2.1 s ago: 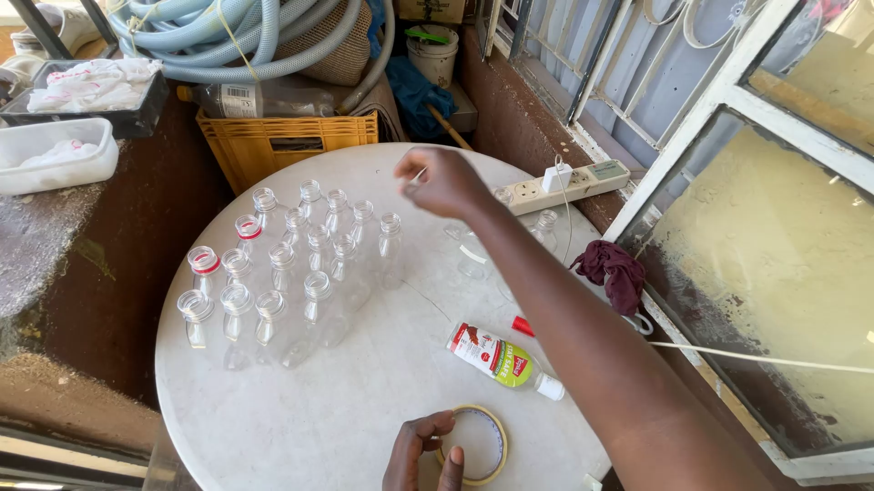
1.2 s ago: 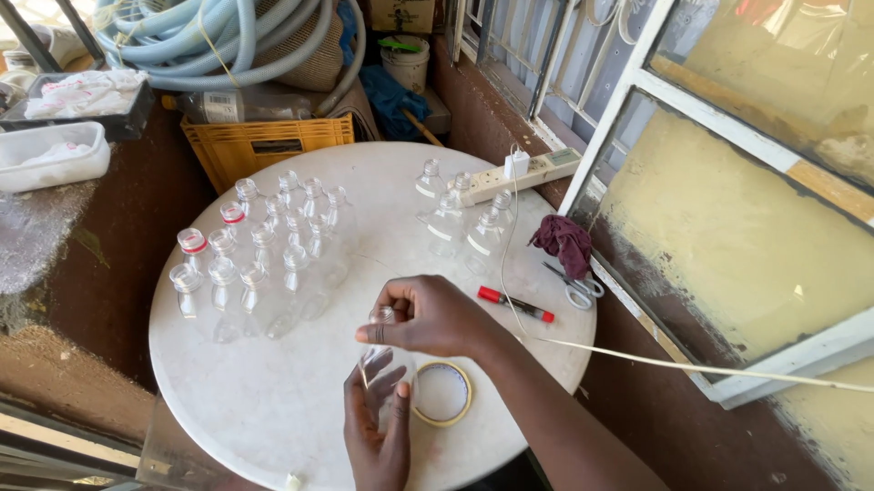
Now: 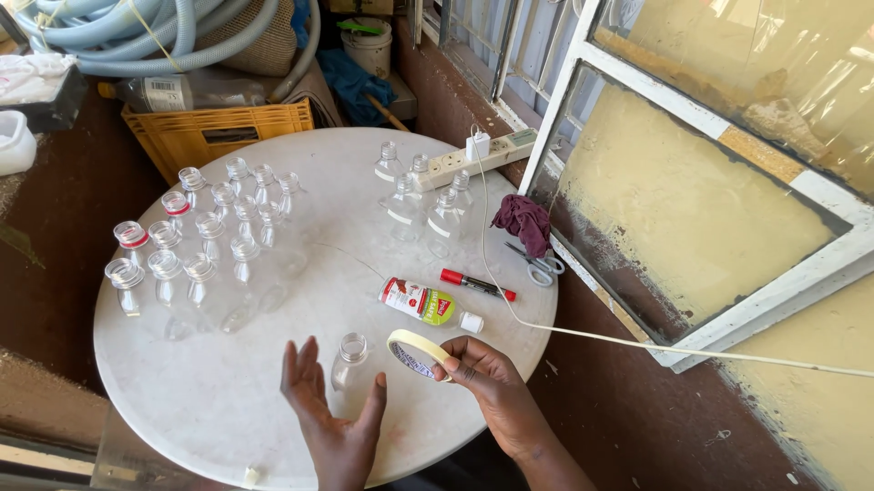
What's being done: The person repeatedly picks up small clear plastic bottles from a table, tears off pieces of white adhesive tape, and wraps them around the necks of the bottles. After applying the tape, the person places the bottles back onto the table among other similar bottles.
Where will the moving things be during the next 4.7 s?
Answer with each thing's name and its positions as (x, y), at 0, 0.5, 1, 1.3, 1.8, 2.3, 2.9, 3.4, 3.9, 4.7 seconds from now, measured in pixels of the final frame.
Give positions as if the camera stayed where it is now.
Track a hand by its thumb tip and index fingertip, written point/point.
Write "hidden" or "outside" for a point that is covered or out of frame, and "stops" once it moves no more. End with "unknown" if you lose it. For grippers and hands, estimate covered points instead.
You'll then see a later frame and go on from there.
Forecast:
clear plastic bottle: (354, 374) (344, 362) (352, 350) stops
roll of masking tape: (421, 356) (423, 357) (432, 362) (422, 384) (411, 388) (408, 385) stops
left hand: (380, 381)/(290, 343) (364, 369)/(336, 346) (361, 405)/(308, 370) (396, 403)/(410, 400) (368, 415)/(396, 427) (421, 425)/(434, 410) (423, 429)/(422, 417) (422, 422)/(425, 413) (422, 423)/(425, 409) (426, 418)/(432, 407)
right hand: (446, 360)/(440, 361) (448, 364)/(440, 363) (451, 381)/(442, 360) (435, 406)/(419, 367) (448, 381)/(434, 351) (457, 386)/(464, 354) (441, 401)/(456, 378) (441, 396)/(462, 373) (443, 380)/(443, 369) (450, 367)/(451, 377)

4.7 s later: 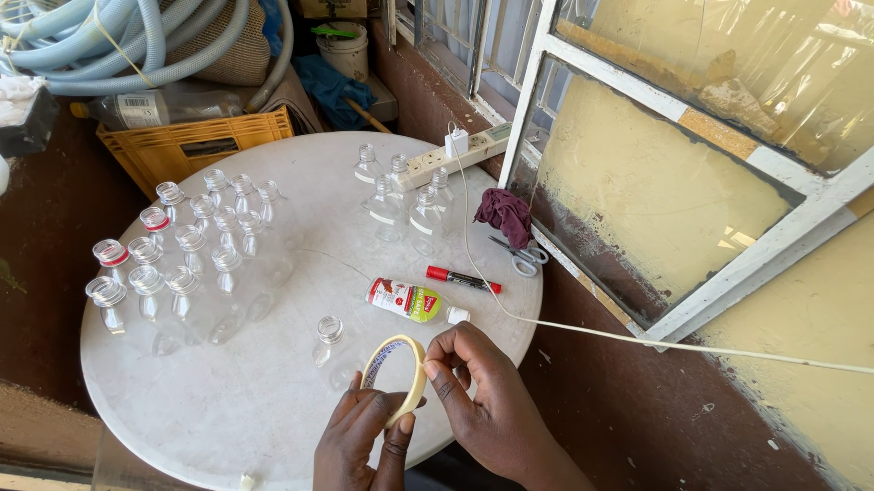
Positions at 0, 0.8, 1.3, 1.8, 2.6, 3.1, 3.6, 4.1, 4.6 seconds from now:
roll of masking tape: (392, 381) (385, 388) (386, 385) (385, 366) (405, 357) (419, 355) (427, 350) (417, 355) (414, 369)
short strip of white tape: hidden (411, 376) (415, 369) (433, 360) (450, 354) (445, 352) (459, 347) (457, 344) (405, 354)
left hand: (410, 414)/(418, 403) (400, 389)/(407, 395) (400, 394)/(400, 399) (409, 376)/(411, 367) (430, 360)/(424, 368) (426, 358)/(423, 376) (425, 353)/(444, 354) (441, 378)/(440, 360) (352, 363)/(324, 339)
right hand: (430, 363)/(432, 373) (428, 373)/(427, 379) (413, 377)/(428, 363) (420, 358)/(423, 352) (437, 351)/(433, 348) (438, 350)/(440, 355) (452, 346)/(450, 345) (450, 344)/(444, 337) (400, 354)/(394, 352)

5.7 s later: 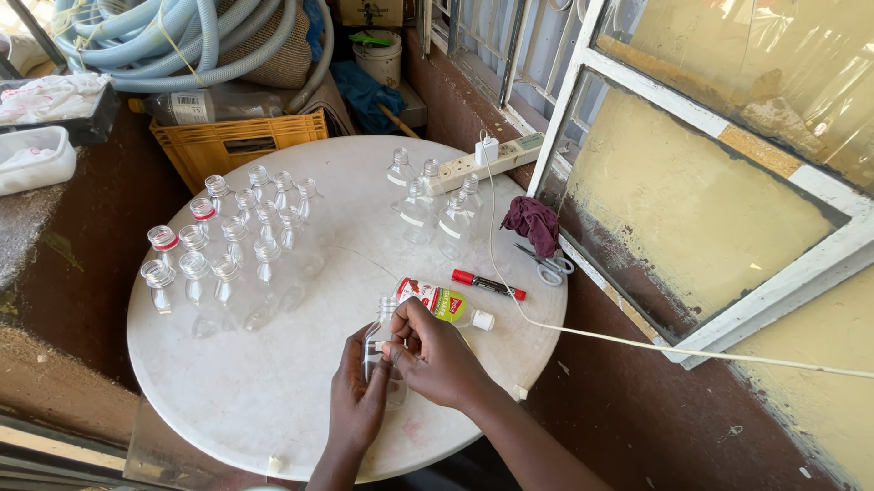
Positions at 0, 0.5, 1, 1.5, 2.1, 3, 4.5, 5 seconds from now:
clear plastic bottle: (385, 348) (381, 349) (381, 347) (379, 346) (376, 354) (371, 358) (399, 198) (389, 192)
short strip of white tape: (381, 346) (376, 346) (376, 345) (371, 345) (371, 348) (366, 353) (403, 208) (383, 193)
left hand: (385, 354)/(381, 327) (386, 354)/(378, 327) (386, 355)/(376, 327) (379, 355)/(373, 323) (367, 348)/(365, 331) (343, 349)/(365, 330) (390, 347)/(388, 331) (390, 347)/(390, 332)
right hand: (389, 348)/(397, 335) (387, 348)/(397, 338) (385, 348)/(400, 335) (381, 347)/(401, 334) (374, 347)/(393, 333) (377, 349)/(379, 334) (380, 177)/(388, 162) (296, 224)/(278, 206)

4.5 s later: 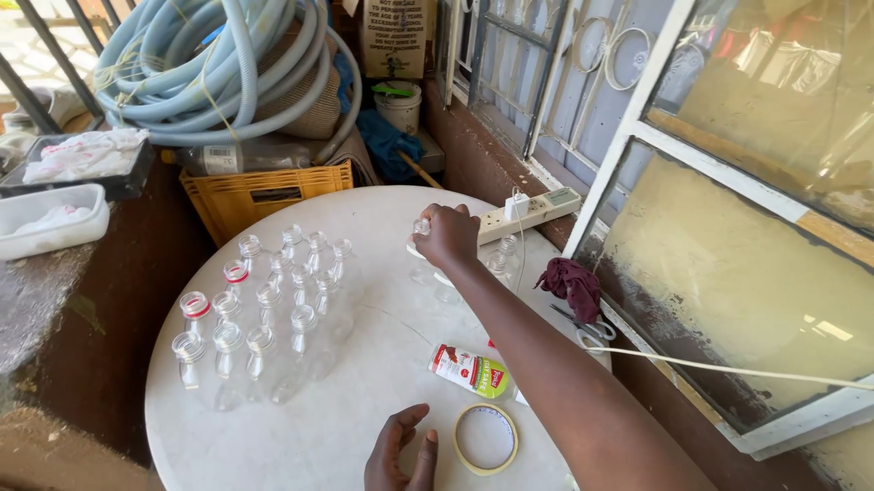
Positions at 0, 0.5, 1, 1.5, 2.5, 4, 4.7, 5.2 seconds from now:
clear plastic bottle: (311, 342) (311, 342) (334, 354) (429, 390) (418, 331) stops
roll of masking tape: (485, 438) (485, 438) (485, 438) (485, 438) (416, 441) (419, 408) (409, 398) (415, 399)
capped bottle with red and green label: (477, 372) (477, 372) (477, 372) (477, 372) (477, 372) (477, 372) (498, 370) (533, 355)
red and black marker: (541, 366) (541, 366) (541, 366) (541, 366) (541, 366) (541, 366) (541, 366) (558, 349)
short strip of white tape: (434, 269) (419, 257) stops
left hand: (430, 433)/(425, 412) (432, 435)/(430, 415) (423, 435)/(424, 428) (430, 439)/(384, 396) (409, 468)/(415, 481) (402, 421)/(408, 445) (409, 418)/(420, 426) (422, 419)/(430, 415)
right hand: (412, 237)/(421, 222) (334, 296)/(316, 277) (336, 357)/(341, 330) (431, 396)/(444, 373) (433, 457)/(438, 440) (435, 401)/(416, 382) (505, 400)/(498, 371) (522, 399)/(527, 370)

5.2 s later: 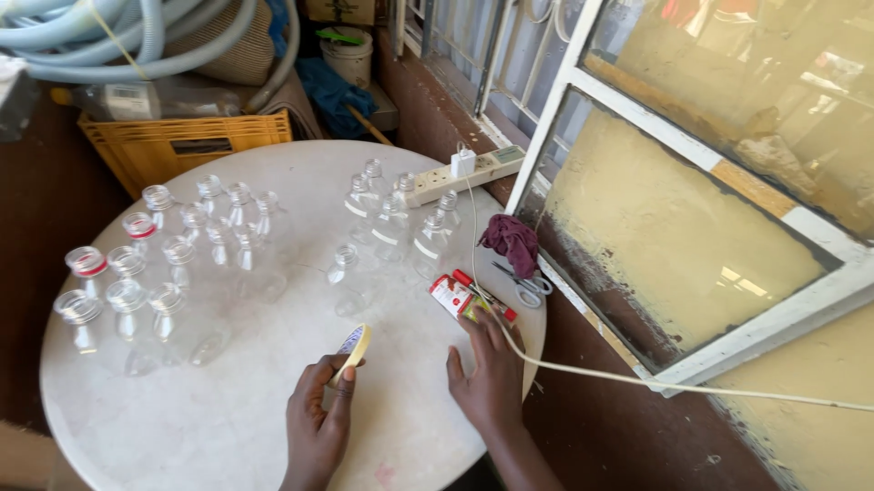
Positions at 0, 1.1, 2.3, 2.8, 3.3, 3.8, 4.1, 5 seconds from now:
capped bottle with red and green label: (464, 304) (463, 318) (485, 312) stops
left hand: (348, 369)/(359, 366) (355, 374)/(365, 368) (358, 377)/(363, 368) (357, 376)/(363, 367) (360, 378)/(367, 371) (365, 382)/(373, 376) stops
right hand: (453, 347)/(458, 318) (488, 329)/(488, 312) (379, 366)/(385, 351) (367, 365)/(375, 356) (379, 366)/(394, 351) (376, 372)/(393, 356) stops

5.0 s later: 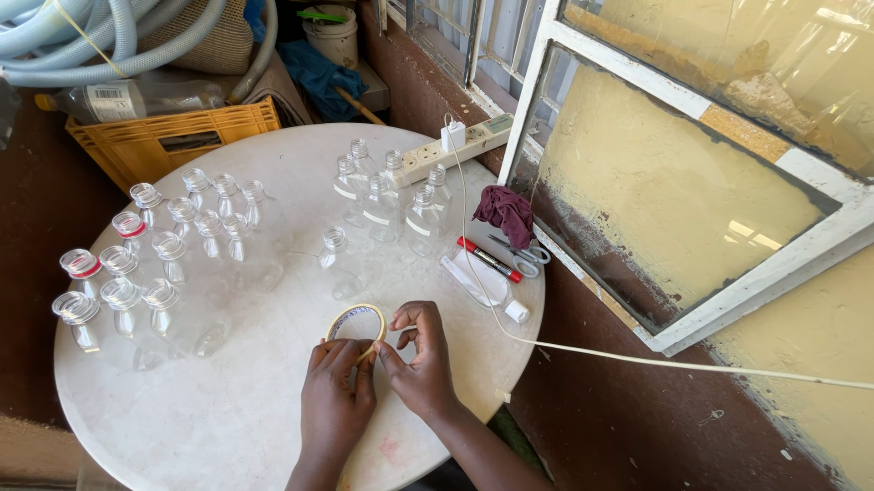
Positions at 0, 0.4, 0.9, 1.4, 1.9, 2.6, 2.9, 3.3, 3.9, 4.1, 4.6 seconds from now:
left hand: (367, 357)/(377, 351) (365, 360)/(377, 350) (362, 353)/(367, 349) (362, 359)/(369, 348) (369, 356)/(365, 374) (368, 353)/(371, 355) (373, 354)/(376, 364) (371, 355)/(370, 366) (370, 354)/(373, 343) (366, 355)/(370, 343) (365, 354)/(368, 350)
right hand: (378, 342)/(395, 329) (381, 342)/(395, 333) (373, 337)/(376, 328) (382, 335)/(382, 338) (389, 332)/(386, 339) (375, 351)/(389, 342) (380, 345)/(402, 329) (381, 342)/(376, 339) (380, 343)/(378, 342) (375, 347)/(371, 349) (376, 347)/(373, 348)

